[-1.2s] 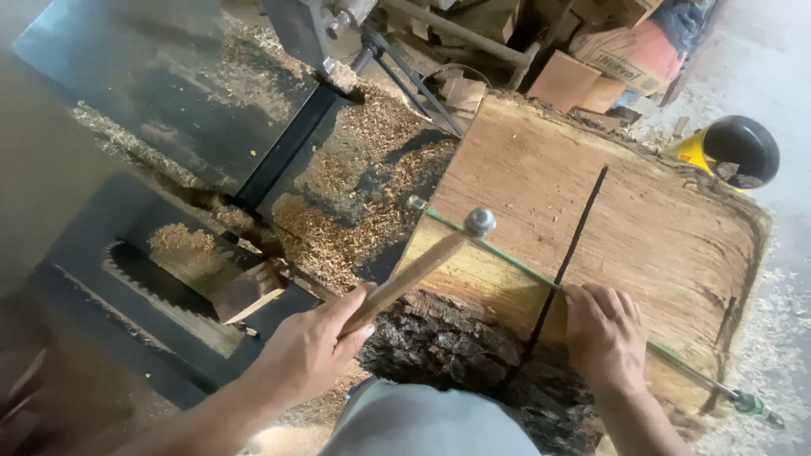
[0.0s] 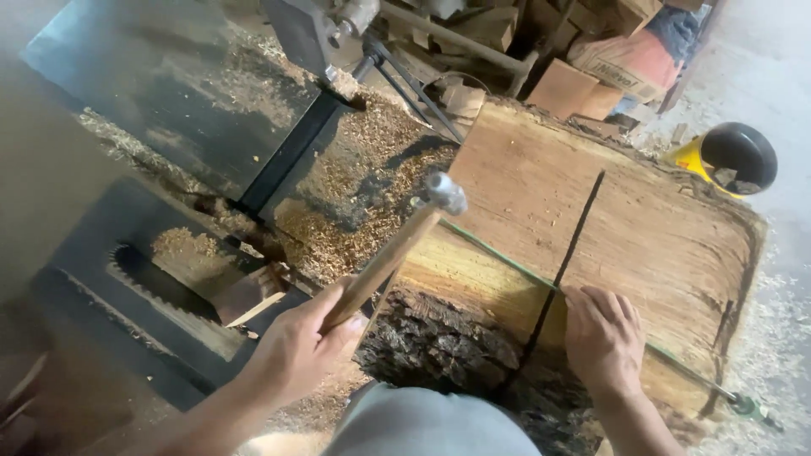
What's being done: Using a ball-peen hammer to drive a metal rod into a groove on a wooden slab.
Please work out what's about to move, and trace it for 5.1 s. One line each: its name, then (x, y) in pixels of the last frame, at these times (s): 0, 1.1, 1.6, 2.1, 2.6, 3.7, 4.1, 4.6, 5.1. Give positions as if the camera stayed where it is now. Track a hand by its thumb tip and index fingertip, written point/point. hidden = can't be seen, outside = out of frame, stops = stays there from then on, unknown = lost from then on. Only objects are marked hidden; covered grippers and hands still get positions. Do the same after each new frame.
long green metal rod: (596, 313) (591, 311) (589, 310) (581, 298) (591, 301) (588, 302) (588, 306) stops
left hand: (354, 330)/(357, 288) (346, 310)/(343, 269) (345, 311)/(342, 277) (345, 309)/(350, 272) (354, 306)/(354, 259) (336, 320)/(339, 269) (341, 321)/(349, 270) (357, 319)/(360, 274) (360, 321)/(362, 287)
right hand: (573, 305)/(569, 286) (573, 304)/(553, 277) (508, 259)/(503, 250) (518, 256)/(502, 239) (518, 262)/(506, 241) (516, 263)/(505, 245) (511, 266)/(505, 252) (528, 272)/(504, 255) (514, 278)/(504, 255)

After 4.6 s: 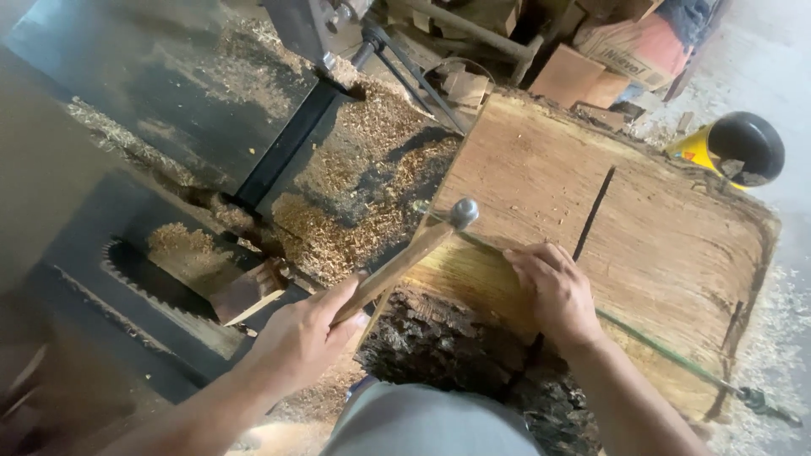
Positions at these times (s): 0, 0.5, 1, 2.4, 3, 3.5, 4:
ball-peen hammer with wooden handle: (399, 266) (399, 274) (394, 314) (385, 297) stops
long green metal rod: (602, 314) (601, 314) (591, 316) (584, 350) (741, 372) (716, 233) (701, 148)
left hand: (359, 324)/(361, 278) (361, 327)/(363, 292) (344, 359)/(356, 312) (465, 312)/(455, 300) (505, 299)/(487, 307) (422, 269)/(434, 246) (326, 341)/(326, 310)
right hand: (534, 273)/(510, 256) (520, 279)/(510, 256) (512, 271)/(509, 253) (534, 316)/(514, 297) (776, 372)/(763, 338) unknown

